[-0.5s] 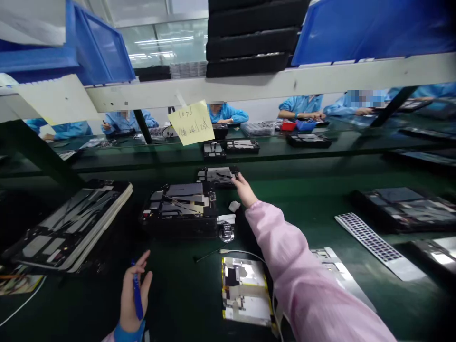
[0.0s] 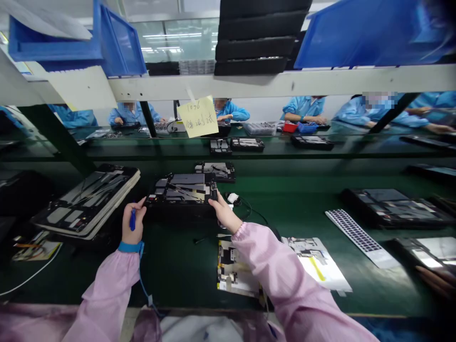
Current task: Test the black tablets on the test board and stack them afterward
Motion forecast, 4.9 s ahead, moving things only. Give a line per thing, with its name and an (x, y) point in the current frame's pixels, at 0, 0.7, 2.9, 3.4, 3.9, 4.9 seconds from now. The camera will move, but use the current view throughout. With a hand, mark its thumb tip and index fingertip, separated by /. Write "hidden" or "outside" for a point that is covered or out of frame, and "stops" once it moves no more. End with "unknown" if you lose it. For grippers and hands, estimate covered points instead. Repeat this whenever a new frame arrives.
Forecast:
blue pen: (133, 219) (102, 305) outside (118, 258) (154, 257) (219, 255)
black tablet: (182, 189) (180, 279) (167, 304) (171, 268) (174, 266) (182, 261)
left hand: (146, 207)/(139, 210) (131, 278)/(119, 290) (100, 310)/(105, 300) (141, 251)/(128, 252) unknown

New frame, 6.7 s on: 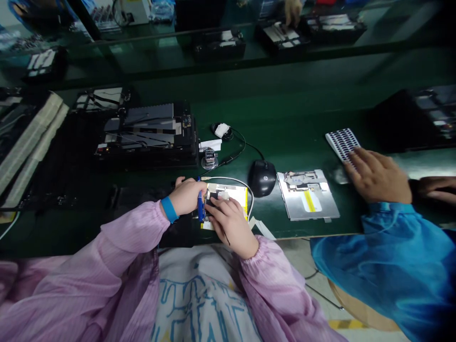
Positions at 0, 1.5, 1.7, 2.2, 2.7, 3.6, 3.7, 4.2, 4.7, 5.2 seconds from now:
blue pen: (201, 203) (192, 218) (191, 212) (190, 210) (191, 211) (117, 237) (96, 243) (96, 217) (85, 206) (62, 216)
black tablet: (152, 215) (152, 215) (152, 215) (152, 215) (152, 215) (152, 215) (152, 215) (145, 221) (148, 222) (144, 226)
left hand: (200, 199)/(202, 199) (203, 214)/(198, 213) (196, 209)/(192, 209) (194, 207)/(190, 207) (193, 207)/(191, 207) (131, 222)/(127, 226) (108, 222)/(110, 226) (105, 203)/(104, 200) (98, 196)/(95, 197) (86, 203)/(79, 206)
right hand: (212, 218)/(204, 206) (218, 214)/(216, 210) (221, 213)/(215, 211) (212, 220)/(207, 211) (212, 222)/(206, 209) (197, 249)/(198, 224) (197, 248)/(198, 224) (202, 227)/(204, 208) (205, 212)/(212, 200) (186, 238)/(185, 215)

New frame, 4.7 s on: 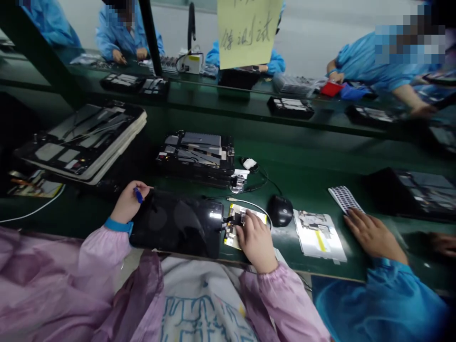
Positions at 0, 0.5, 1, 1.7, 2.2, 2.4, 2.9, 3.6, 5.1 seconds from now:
blue pen: (138, 195) (122, 197) (118, 202) (120, 205) (118, 206) (120, 207) (118, 207) (121, 202) (129, 199)
black tablet: (178, 224) (177, 226) (175, 229) (176, 228) (172, 239) (174, 242) (178, 237) (179, 227) (181, 224)
clear protective film: hidden hidden hidden hidden hidden hidden hidden (219, 267) (222, 222)
left hand: (151, 189)/(146, 189) (145, 191)/(134, 193) (144, 194)/(134, 196) (144, 197)/(135, 200) (139, 199)/(134, 201) (138, 200)/(134, 202) (138, 200)/(133, 204) (145, 195)/(135, 198) (150, 197)/(142, 196)
right hand: (236, 226)/(241, 217) (224, 243)/(230, 222) (190, 237)/(194, 211) (169, 257)/(153, 244) (155, 211)/(156, 194) (148, 201)/(149, 198) (152, 230)/(152, 236) (246, 229)/(247, 232) (277, 179)/(259, 184)

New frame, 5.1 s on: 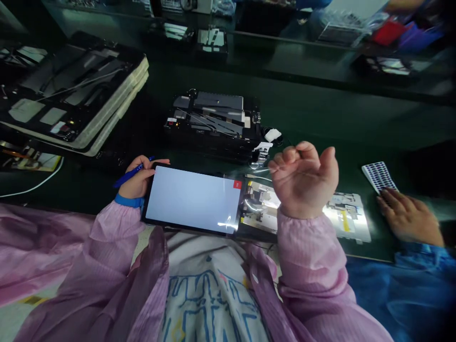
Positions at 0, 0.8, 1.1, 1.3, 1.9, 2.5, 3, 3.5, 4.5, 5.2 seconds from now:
blue pen: (132, 173) (129, 177) (130, 174) (130, 172) (130, 173) (128, 173) (128, 173) (130, 172) (129, 172) (136, 163)
white USB cable: (284, 192) (284, 192) (284, 192) (284, 192) (284, 192) (284, 192) (284, 192) (284, 192) (284, 192) (298, 198)
clear protective film: (246, 199) (196, 220) (161, 255) (151, 268) (155, 266) hidden hidden hidden hidden hidden
left hand: (157, 170)/(147, 169) (157, 172)/(147, 170) (156, 170)/(147, 168) (156, 168)/(147, 168) (156, 169)/(147, 168) (149, 160)/(147, 167) (149, 158)/(147, 166) (151, 159)/(147, 166) (152, 158)/(147, 163) (161, 157)/(152, 160)
right hand: (339, 143)/(305, 152) (239, 223)/(226, 205) (176, 294)/(160, 247) (165, 320)/(145, 271) (195, 329)/(166, 270) (184, 220)/(175, 202) (225, 224)/(218, 216) (231, 227)/(235, 198) (226, 219)/(220, 204) (259, 197)/(257, 199)

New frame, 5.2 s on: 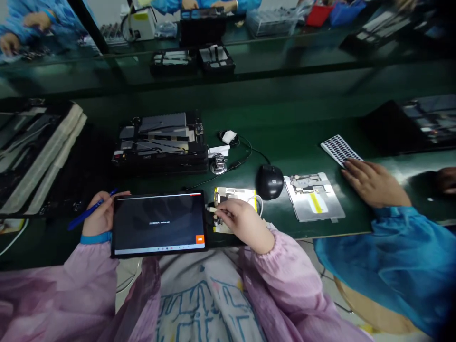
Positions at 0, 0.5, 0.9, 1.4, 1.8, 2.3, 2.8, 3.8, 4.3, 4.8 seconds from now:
blue pen: (90, 211) (94, 209) (95, 211) (100, 213) (100, 213) (102, 214) (94, 219) (100, 216) (97, 215) (97, 215)
thin black cable: (212, 178) (212, 178) (212, 178) (212, 178) (212, 178) (212, 178) (212, 178) (212, 178) (226, 173) (232, 175)
left hand: (116, 197)/(109, 201) (119, 196)/(110, 201) (122, 197)/(111, 200) (123, 199)/(113, 202) (123, 200)/(113, 203) (122, 201)/(113, 205) (119, 206)/(109, 208) (125, 205)/(113, 207) stops
right hand: (218, 210)/(217, 213) (217, 218)/(216, 222) (215, 218)/(214, 222) (213, 217)/(211, 221) (211, 218)/(211, 223) (210, 219)/(210, 224) (205, 225)/(203, 223) (210, 226)/(210, 230) (209, 192)/(204, 193) (206, 196)/(208, 195)

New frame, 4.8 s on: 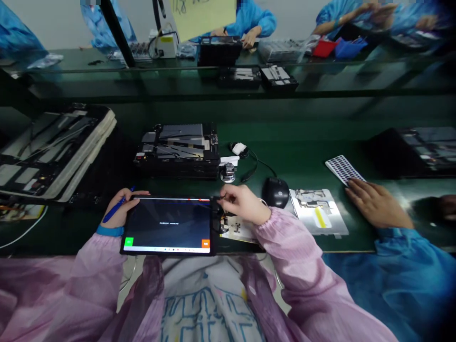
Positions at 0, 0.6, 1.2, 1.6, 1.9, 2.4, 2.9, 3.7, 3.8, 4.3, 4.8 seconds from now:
black tablet: (167, 225) (169, 224) (169, 224) (169, 224) (169, 224) (168, 227) (167, 229) (168, 230) (166, 231) (169, 236) (165, 236)
thin black cable: (241, 183) (233, 185) (232, 187) (231, 186) (232, 188) (233, 188) (234, 188) (229, 181) hidden hidden hidden
left hand: (141, 198)/(127, 201) (143, 197)/(129, 200) (145, 197)/(130, 199) (144, 198)/(129, 200) (143, 197)/(129, 200) (141, 199)/(129, 202) (141, 204)/(128, 204) (137, 203)/(126, 204) (137, 204)/(127, 204) stops
right hand: (218, 200)/(219, 199) (220, 227)/(216, 223) (219, 224)/(221, 228) (218, 225)/(222, 229) (217, 225)/(221, 230) (215, 228)/(214, 228) (214, 229)/(211, 229) (215, 175)/(219, 173) (207, 183)/(211, 175) (124, 291)/(115, 265) (185, 260)/(175, 242)

